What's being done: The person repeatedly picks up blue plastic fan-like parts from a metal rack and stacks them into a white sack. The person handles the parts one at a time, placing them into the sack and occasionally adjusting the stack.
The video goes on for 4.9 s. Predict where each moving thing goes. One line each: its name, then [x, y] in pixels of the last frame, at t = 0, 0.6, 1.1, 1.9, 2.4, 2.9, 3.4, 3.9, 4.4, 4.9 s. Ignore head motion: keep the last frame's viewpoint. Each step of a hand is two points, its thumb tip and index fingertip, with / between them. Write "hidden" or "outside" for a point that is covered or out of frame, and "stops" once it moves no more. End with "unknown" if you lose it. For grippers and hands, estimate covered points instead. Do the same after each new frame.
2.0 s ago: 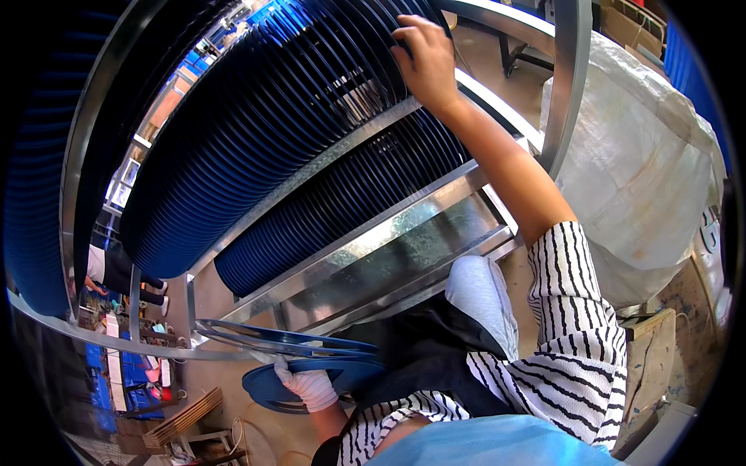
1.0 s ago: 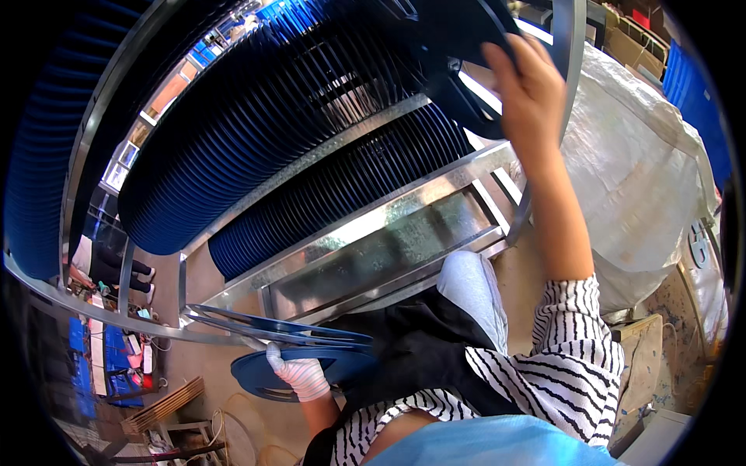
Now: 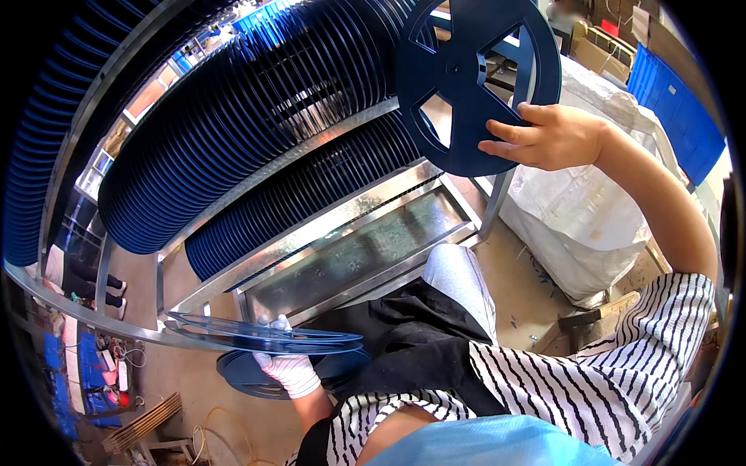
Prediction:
blue plastic reel: [469, 72] [440, 56] [399, 44] [384, 26] [397, 17] [372, 29] hidden hidden hidden hidden
left hand: [256, 348]/[265, 319] [252, 345]/[254, 322] [254, 358]/[249, 327] [242, 332]/[254, 316] [245, 332]/[255, 315] [247, 332]/[258, 316] [248, 338]/[254, 320] [254, 336]/[259, 322] [255, 340]/[262, 325] [257, 342]/[243, 327]
right hand: [525, 147]/[489, 145] [501, 111]/[474, 108] [451, 69]/[437, 69] [388, 28]/[393, 25] [401, 18]/[408, 14] [365, 29]/[370, 17] [373, 50]/[381, 44] [395, 46]/[397, 42] [401, 71]/[389, 68] [403, 66]/[400, 55]

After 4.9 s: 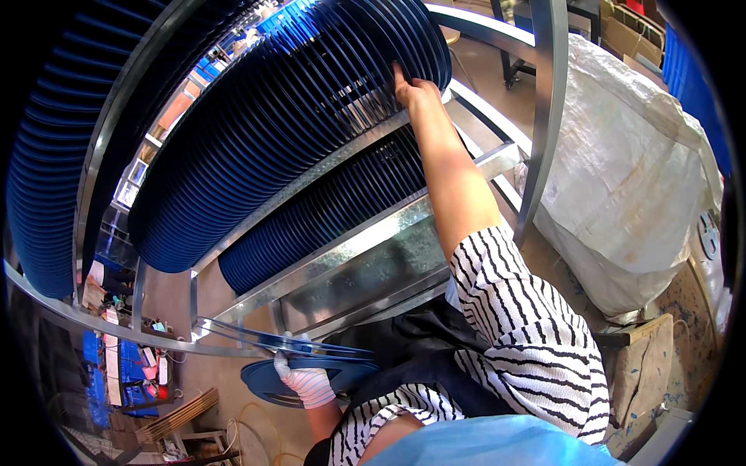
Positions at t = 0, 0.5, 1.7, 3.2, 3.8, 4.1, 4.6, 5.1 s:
blue plastic reel: [379, 49] [421, 61] [444, 101] [385, 24] [372, 40] hidden hidden hidden
left hand: [279, 350]/[270, 336] [281, 353]/[288, 335] [278, 361]/[282, 340] [267, 349]/[277, 335] [270, 349]/[284, 334] [271, 351]/[283, 335] [275, 350]/[285, 334] [279, 351]/[277, 337]
right hand: [414, 75]/[411, 64] [455, 104]/[441, 90] [558, 147]/[556, 119] [412, 26]/[406, 20] [377, 17]/[378, 6] [379, 48]/[376, 32] [428, 61]/[418, 61] [419, 60]/[408, 64]

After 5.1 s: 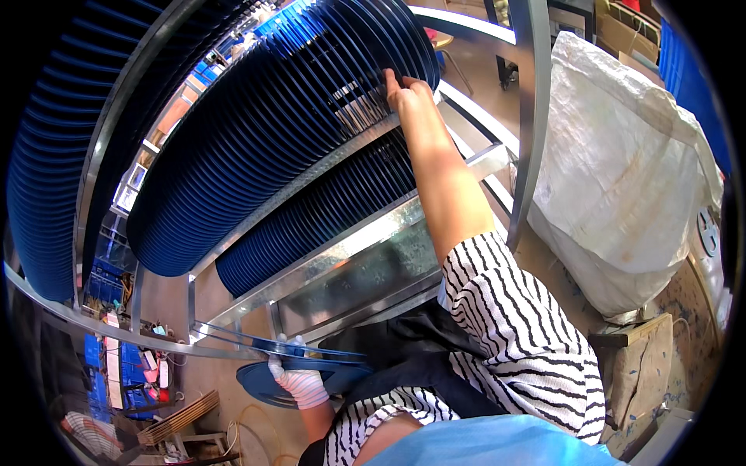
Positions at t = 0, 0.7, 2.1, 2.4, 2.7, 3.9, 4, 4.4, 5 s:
blue plastic reel: [371, 52] [373, 107] [399, 51] [384, 34] [368, 41] hidden hidden hidden hidden
left hand: [274, 351]/[273, 338] [274, 360]/[282, 342] [269, 349]/[282, 336] [271, 345]/[284, 332] [276, 344]/[286, 332] [282, 345]/[288, 332] [282, 345]/[288, 332] [281, 348]/[284, 334] [283, 345]/[289, 331]
right hand: [404, 66]/[394, 70] [458, 182]/[444, 172] [438, 60]/[433, 55] [409, 29]/[408, 33] [372, 22]/[371, 16] [402, 63]/[397, 68] [410, 73]/[397, 75] [407, 82]/[396, 81] [407, 82]/[392, 80]

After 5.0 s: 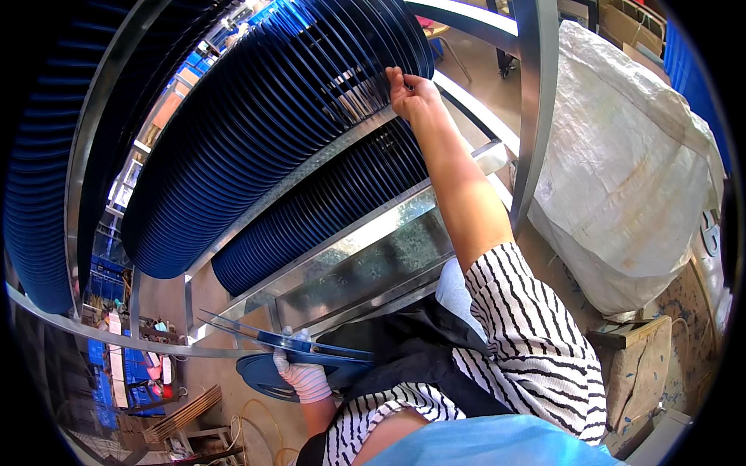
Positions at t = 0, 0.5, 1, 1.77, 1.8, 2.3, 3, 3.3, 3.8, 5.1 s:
blue plastic reel: [373, 49] [372, 40] [362, 104] [452, 54] [448, 51] [400, 30] [373, 23] [362, 29] [363, 45] hidden
left hand: [281, 346]/[287, 331] [277, 348]/[282, 334] [273, 365]/[278, 345] [272, 357]/[281, 339] [272, 355]/[281, 338] [268, 351]/[281, 334] [272, 347]/[284, 332] [272, 348]/[283, 333] [274, 349]/[286, 332] [277, 343]/[288, 329]
right hand: [405, 74]/[390, 71] [406, 67]/[397, 54] [449, 180]/[441, 170] [544, 127]/[537, 107] [539, 119]/[531, 100] [437, 36]/[433, 31] [373, 0]/outside [373, 19]/[373, 2] [376, 37]/[376, 26] [393, 18]/[391, 9]

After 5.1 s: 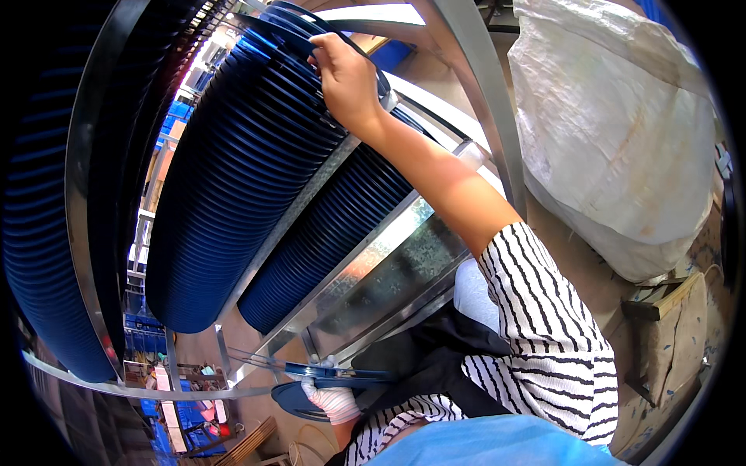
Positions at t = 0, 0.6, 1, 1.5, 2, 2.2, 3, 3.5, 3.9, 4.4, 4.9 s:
blue plastic reel: [298, 61] [310, 83] [313, 82] [311, 67] [339, 59] [326, 56] [306, 55] [309, 56] [309, 62] [312, 70] hidden
right hand: [318, 51]/[313, 42] [317, 68]/[319, 73] [324, 67]/[321, 73] [340, 60]/[339, 73] [389, 53]/[375, 50] [376, 63]/[371, 72] [337, 54]/[345, 67] [344, 52]/[348, 68] [306, 51]/[305, 56] [331, 82]/[332, 77] [327, 98]/[309, 85]

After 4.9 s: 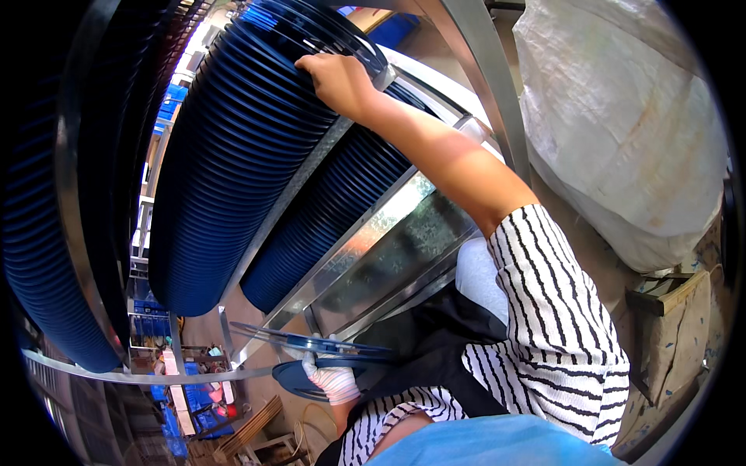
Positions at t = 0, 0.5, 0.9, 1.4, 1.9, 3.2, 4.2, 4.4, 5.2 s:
blue plastic reel: hidden hidden hidden hidden hidden [322, 32] [332, 126] [397, 77] [356, 44]
left hand: [307, 353]/[312, 338] [308, 351]/[316, 338] [310, 352]/[317, 336] [312, 352]/[300, 340] [311, 351]/[316, 335] [312, 351]/[317, 337] [309, 369]/[315, 346] [309, 373]/[312, 349] [301, 366]/[310, 347]
right hand: [321, 70]/[301, 58] [329, 57]/[324, 48] [331, 72]/[328, 64] [327, 79]/[326, 69] [332, 78]/[339, 78] [369, 43]/[357, 37] [469, 226]/[480, 186] [542, 196]/[558, 164] [452, 91]/[448, 72]

